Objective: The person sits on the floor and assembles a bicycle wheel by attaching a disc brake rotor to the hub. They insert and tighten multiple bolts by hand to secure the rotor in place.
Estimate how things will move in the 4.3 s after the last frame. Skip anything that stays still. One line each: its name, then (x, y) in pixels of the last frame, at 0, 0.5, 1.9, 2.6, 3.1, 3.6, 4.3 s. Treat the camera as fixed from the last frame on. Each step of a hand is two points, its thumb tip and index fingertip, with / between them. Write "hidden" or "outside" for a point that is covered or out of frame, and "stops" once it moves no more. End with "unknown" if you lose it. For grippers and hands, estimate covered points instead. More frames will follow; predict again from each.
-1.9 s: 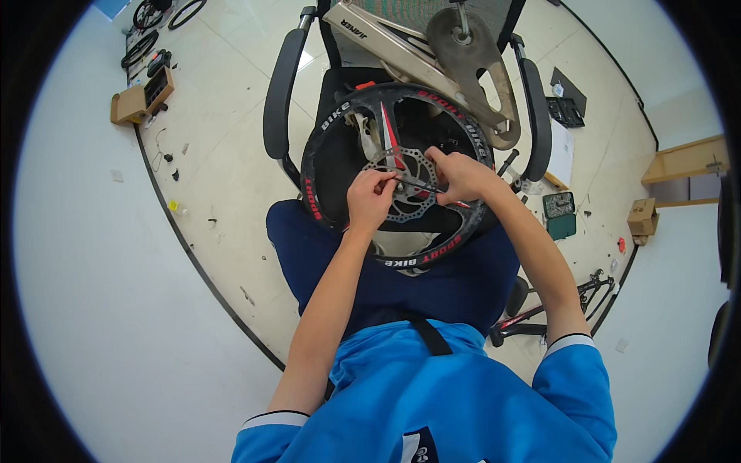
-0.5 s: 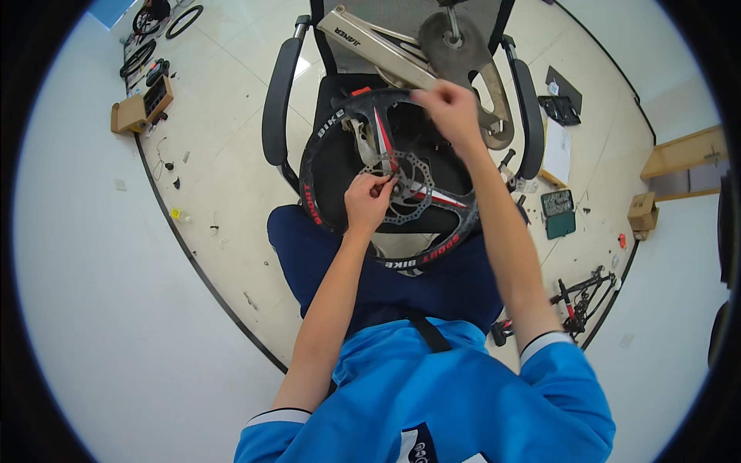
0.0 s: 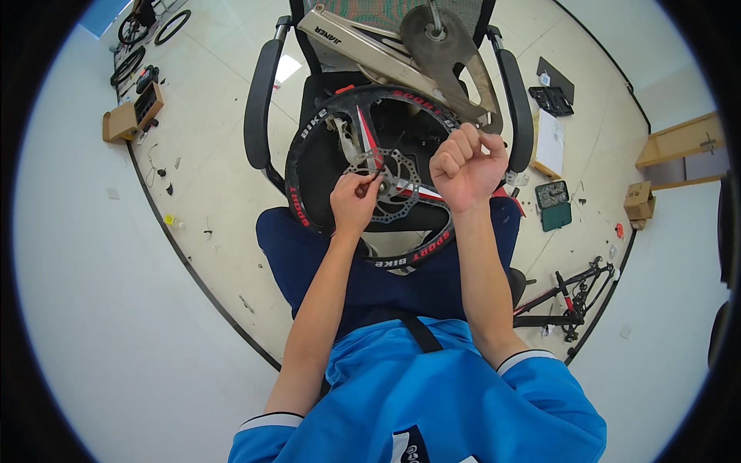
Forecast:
black hex key: hidden hidden (333, 152) (396, 198) (388, 183) (389, 189) hidden
small dark rotor bolt: (380, 174) hidden (359, 178) (383, 195) (377, 180) (376, 184) hidden
right hand: (489, 136)/(476, 156) (449, 158)/(472, 165) (350, 165)/(350, 162) (390, 203)/(393, 197) (378, 183)/(384, 177) (375, 192)/(380, 186) (372, 192)/(374, 183)

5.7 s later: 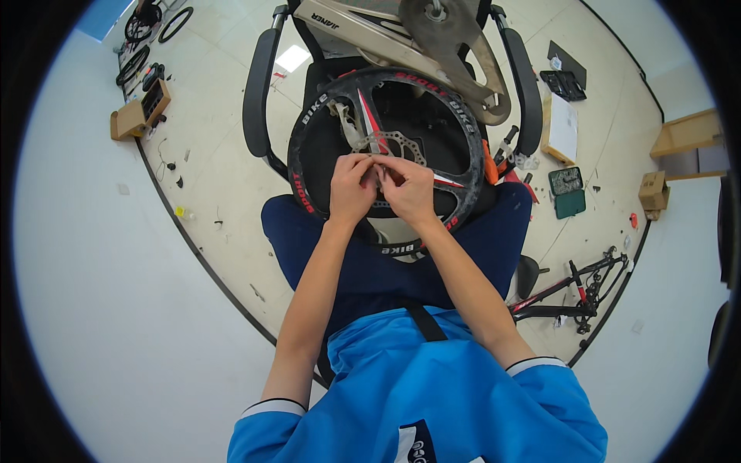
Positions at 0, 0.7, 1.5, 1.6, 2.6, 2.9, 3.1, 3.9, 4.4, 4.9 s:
black hex key: hidden hidden (469, 167) (469, 174) (442, 208) (439, 206) (441, 204) (457, 209) (440, 208) (437, 206)
left hand: (375, 167)/(375, 160) (376, 168)/(374, 159) (384, 162)/(372, 167) (383, 163)/(371, 168) (373, 168)/(371, 159) (374, 168)/(370, 159) (376, 169)/(376, 158) (374, 167)/(373, 160) (372, 163)/(361, 169) (375, 163)/(364, 167)
right hand: (379, 169)/(377, 159) (379, 165)/(377, 155) (458, 168)/(455, 159) (460, 176)/(457, 167) (427, 191)/(436, 196) (428, 188)/(436, 195) (430, 189)/(436, 194) (438, 202)/(439, 208) (421, 208)/(424, 215) (425, 201)/(426, 216)

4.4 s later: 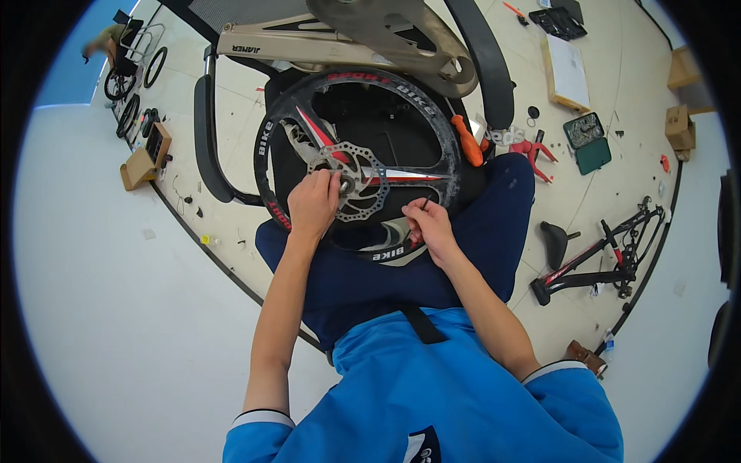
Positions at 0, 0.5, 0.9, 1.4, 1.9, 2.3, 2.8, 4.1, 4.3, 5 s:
black hex key: (425, 203) (419, 201) (419, 206) (408, 208) (415, 177) (368, 128) hidden hidden hidden hidden
small dark rotor bolt: (340, 175) (337, 173) (349, 193) (366, 220) (383, 249) hidden hidden hidden hidden hidden
left hand: (338, 174)/(329, 183) (339, 174)/(331, 181) (343, 167)/(341, 184) (421, 228)/(413, 224) (404, 234)/(398, 232) (396, 252)/(392, 250) (366, 260)/(364, 258) (373, 267)/(371, 265) (370, 265)/(368, 263) (313, 192)/(316, 189)
right hand: (403, 207)/(408, 213) (405, 200)/(409, 215) (402, 203)/(413, 224) (407, 207)/(404, 221) (401, 181)/(415, 201) (358, 148)/(364, 146) (359, 140)/(352, 133) (419, 132)/(415, 125) (409, 128)/(408, 122) (386, 169)/(384, 164)

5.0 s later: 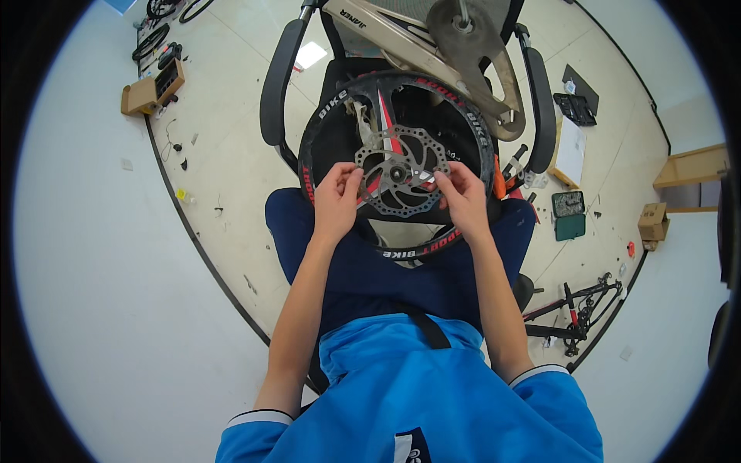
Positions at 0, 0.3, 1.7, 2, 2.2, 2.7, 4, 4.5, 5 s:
silver disc brake rotor: (401, 169) (407, 233) (397, 173) stops
small dark rotor bolt: hidden hidden hidden hidden hidden hidden hidden (437, 147) (415, 172)
left hand: (359, 172)/(359, 171) (347, 217)/(375, 222) (363, 177)/(366, 163) (370, 175)/(357, 152) (377, 170)/(365, 151) (378, 165)/(374, 156) (380, 165)/(372, 168) stops
right hand: (435, 176)/(432, 171) (443, 233)/(439, 224) (429, 182)/(431, 180) (429, 171)/(429, 167) (428, 168)/(429, 164) (429, 169)/(430, 167) (455, 155)/(453, 153) (439, 149)/(441, 146) (419, 175)/(420, 166)

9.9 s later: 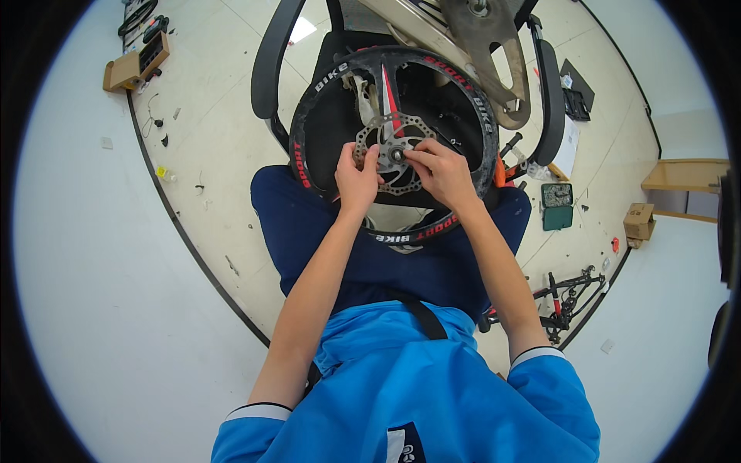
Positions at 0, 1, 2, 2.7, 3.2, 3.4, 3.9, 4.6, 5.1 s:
left hand: (376, 146)/(371, 150) (392, 151)/(376, 143) (407, 179)/(367, 131) stops

